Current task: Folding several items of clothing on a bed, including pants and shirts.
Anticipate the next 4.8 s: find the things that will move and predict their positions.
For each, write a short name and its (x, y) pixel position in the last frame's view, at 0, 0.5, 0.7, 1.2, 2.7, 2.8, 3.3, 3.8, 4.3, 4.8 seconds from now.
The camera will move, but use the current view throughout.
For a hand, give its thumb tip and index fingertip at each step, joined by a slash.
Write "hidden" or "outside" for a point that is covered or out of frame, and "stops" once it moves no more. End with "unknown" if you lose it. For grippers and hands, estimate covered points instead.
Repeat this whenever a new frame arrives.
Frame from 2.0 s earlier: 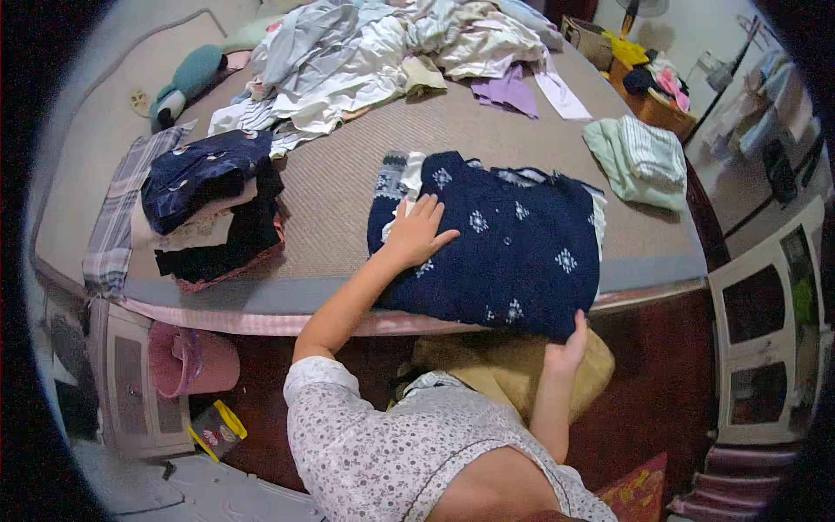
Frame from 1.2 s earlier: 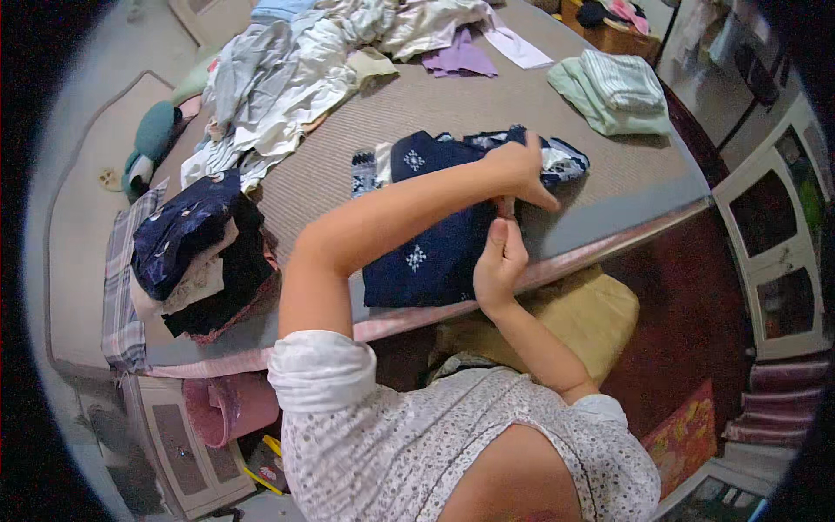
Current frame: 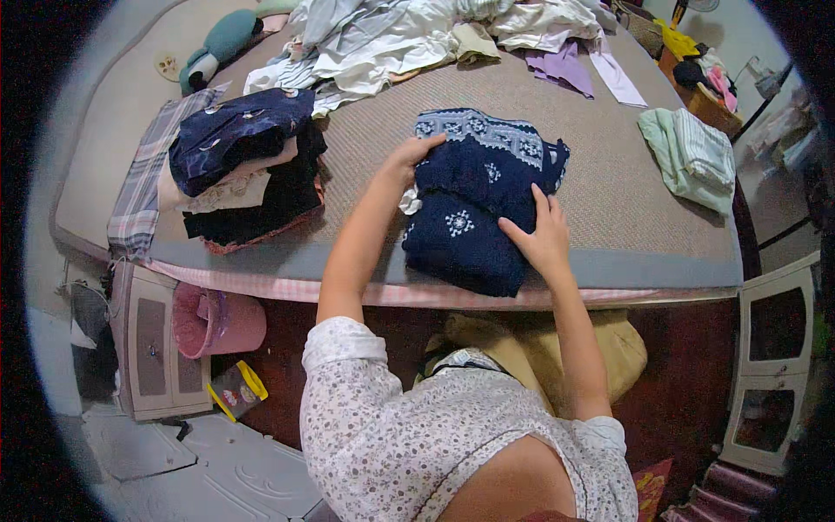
navy snowflake sweater: (480, 198) (486, 200) (487, 200) (484, 201) (506, 177) (507, 183) (506, 195) (504, 240) (480, 250) (496, 252)
left hand: (444, 136)/(450, 145) (459, 142)/(467, 150) (467, 137)/(473, 145) (471, 136)/(478, 143) (493, 126)/(498, 115) (496, 128)/(499, 124) (497, 138)/(496, 137) (461, 199)/(464, 200) (421, 207)/(435, 209) (493, 264)/(510, 208)
right hand: (506, 221)/(538, 185) (545, 186)/(550, 191) (536, 173)/(550, 176) (531, 179)/(545, 177) (564, 156)/(566, 146) (565, 160)/(565, 153) (567, 172)/(571, 167) (565, 251)/(563, 228) (542, 301)/(523, 275) (515, 268)/(518, 248)

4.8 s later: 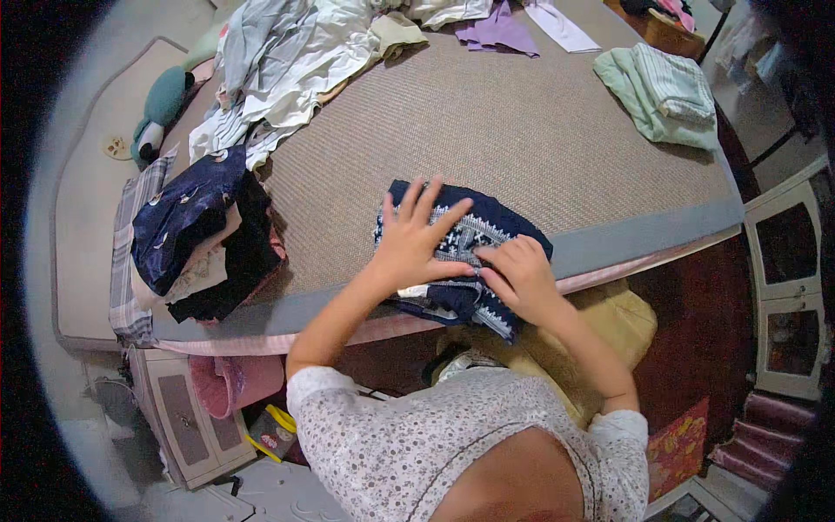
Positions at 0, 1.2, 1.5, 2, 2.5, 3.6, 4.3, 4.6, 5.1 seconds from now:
navy snowflake sweater: (467, 254) (543, 255) (671, 68) (667, 83) (665, 86) (673, 71) stops
purple printed T-shirt: (498, 33) (498, 33) (498, 33) (498, 33) (498, 33) (512, 71) (488, 163) (513, 185) (480, 266)
left hand: (464, 273)/(467, 209) (522, 259)/(527, 241) (668, 71)/(656, 70) (655, 72)/(644, 75) (567, 71)/(566, 80) (506, 134)/(511, 131) (305, 232)/(309, 212) (505, 263)/(514, 230) (354, 325)/(356, 312)
right hand: (486, 276)/(485, 253) (618, 263)/(612, 242) (711, 61)/(710, 56) (687, 52)/(690, 29) (685, 77)/(682, 65) (633, 198)/(641, 177) (603, 202)/(611, 166) (566, 248)/(568, 240) (590, 310)/(603, 271)

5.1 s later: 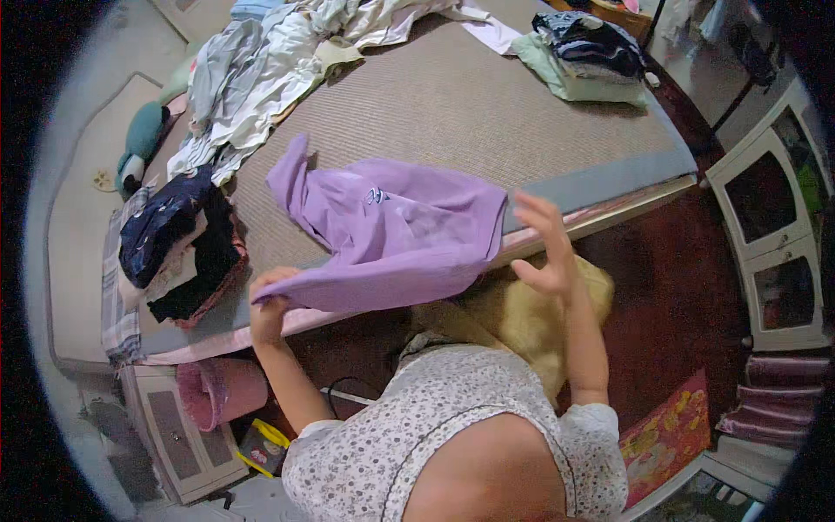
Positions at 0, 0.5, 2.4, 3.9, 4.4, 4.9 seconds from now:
purple printed T-shirt: (391, 235) (394, 245) (369, 8) (377, 193) (380, 190) (390, 188)
left hand: (290, 295)/(295, 287) (463, 341)/(473, 294) (228, 63)/(216, 54) (269, 257)/(261, 256) (334, 270)/(332, 248) (335, 252)/(322, 222)
right hand: (506, 267)/(505, 223) (497, 249)/(491, 241) (580, 60)/(579, 49) (526, 204)/(520, 197) (538, 198)/(519, 189) (526, 189)/(515, 169)

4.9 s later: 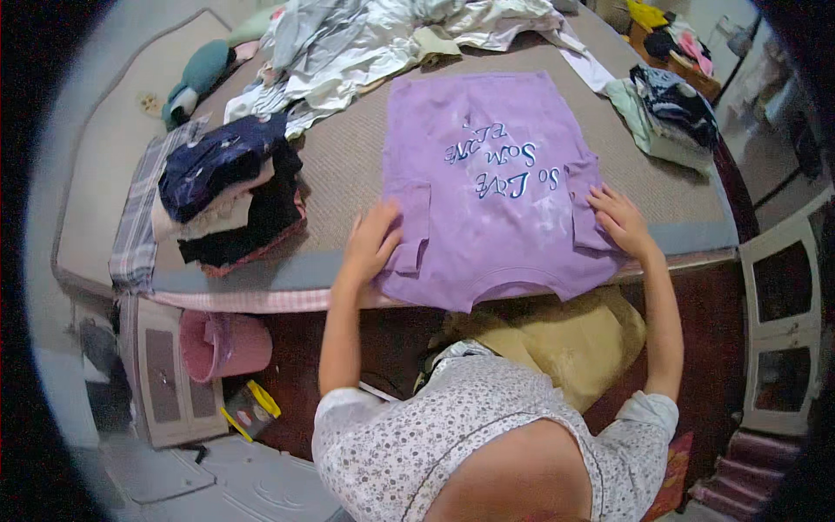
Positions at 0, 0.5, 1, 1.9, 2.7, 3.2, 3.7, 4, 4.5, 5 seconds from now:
purple printed T-shirt: (489, 189) (492, 194) (492, 195) (500, 206) (515, 191) (526, 194) (509, 198) (490, 157) (456, 188) (457, 183)
left hand: (405, 237)/(398, 202) (401, 303)/(407, 268) (397, 295)/(415, 270) (336, 192)/(346, 193) (415, 122)/(411, 122) (521, 221)/(521, 193) (637, 175)/(619, 177) (474, 138)/(482, 133) (416, 166)/(408, 170) (416, 166)/(405, 164)
right hand: (602, 224)/(595, 202) (612, 272)/(607, 259) (619, 267)/(614, 260) (680, 234)/(674, 234) (616, 162)/(627, 157) (632, 240)/(615, 250) (624, 213)/(610, 182) (478, 216)/(475, 166) (428, 249)/(421, 213) (450, 232)/(454, 219)

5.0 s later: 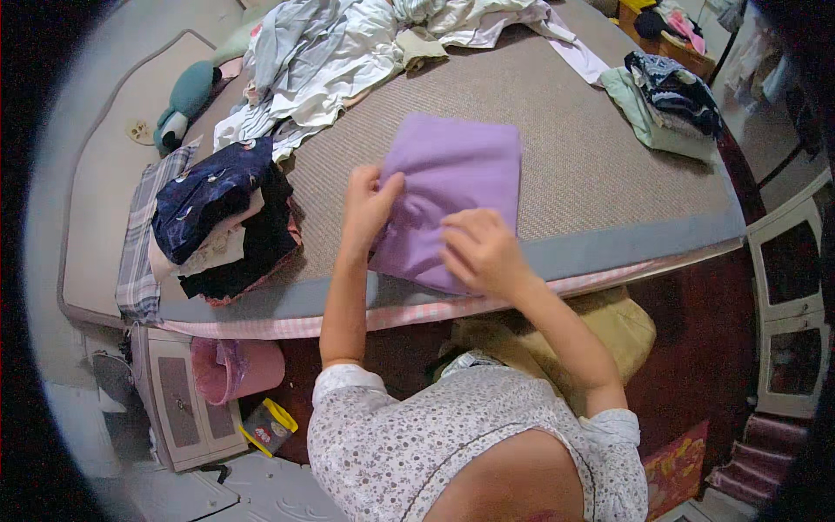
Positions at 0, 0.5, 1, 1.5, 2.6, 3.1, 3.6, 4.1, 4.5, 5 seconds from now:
purple printed T-shirt: (450, 198) (444, 213) (470, 230) (499, 192) (504, 234) (503, 225) (497, 238) (517, 250) (588, 190) (665, 81)
left hand: (405, 185)/(393, 183) (401, 179)/(399, 188) (427, 205)/(436, 206) (468, 164)/(476, 146) (456, 245)/(477, 224) (506, 237)/(504, 212) (459, 217)/(439, 192) (478, 217)/(484, 203) (540, 152)/(538, 145) (656, 65)/(656, 66)
right hand: (446, 256)/(448, 242) (497, 195)/(498, 195) (513, 208)/(503, 205) (544, 172)/(539, 162) (551, 259)/(538, 234) (491, 279)/(489, 245) (537, 251)/(553, 220) (557, 267)/(559, 238) (621, 212)/(619, 200) (695, 85)/(707, 77)

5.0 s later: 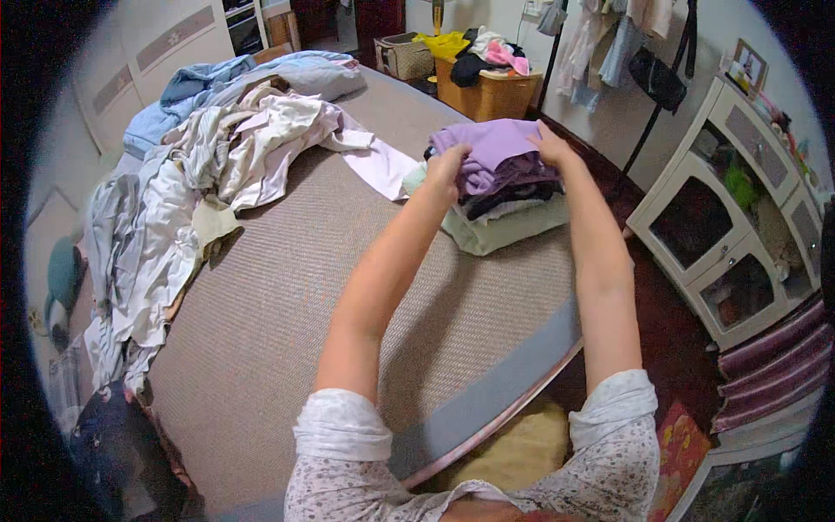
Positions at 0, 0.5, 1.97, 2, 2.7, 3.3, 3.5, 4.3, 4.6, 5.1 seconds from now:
purple printed T-shirt: (493, 157) (491, 160) (509, 150) stops
khaki pants: (214, 224) (214, 224) (228, 229) (229, 231) (283, 306) (266, 315) (369, 359) (368, 450) (471, 510) outside
white shirt: (159, 254) (159, 254) (159, 254) (159, 254) (159, 254) (175, 241) (168, 232) (163, 252) stops
left hand: (477, 140)/(478, 140) (340, 244)/(328, 234) (258, 242)/(260, 249) (261, 245)/(263, 253) (342, 375)/(336, 374) (222, 233)/(205, 223) (219, 230)/(202, 227) (380, 359)/(389, 344) (441, 501)/(450, 503) (521, 514)/(541, 505)
right hand: (534, 133)/(548, 114) (509, 148)/(498, 141) (394, 309)/(395, 284) (396, 304)/(397, 281) (305, 299)/(317, 274) (374, 406)/(370, 386) (508, 474)/(510, 466) (492, 432)/(508, 391) (512, 481)/(564, 391) (569, 502)/(580, 446)

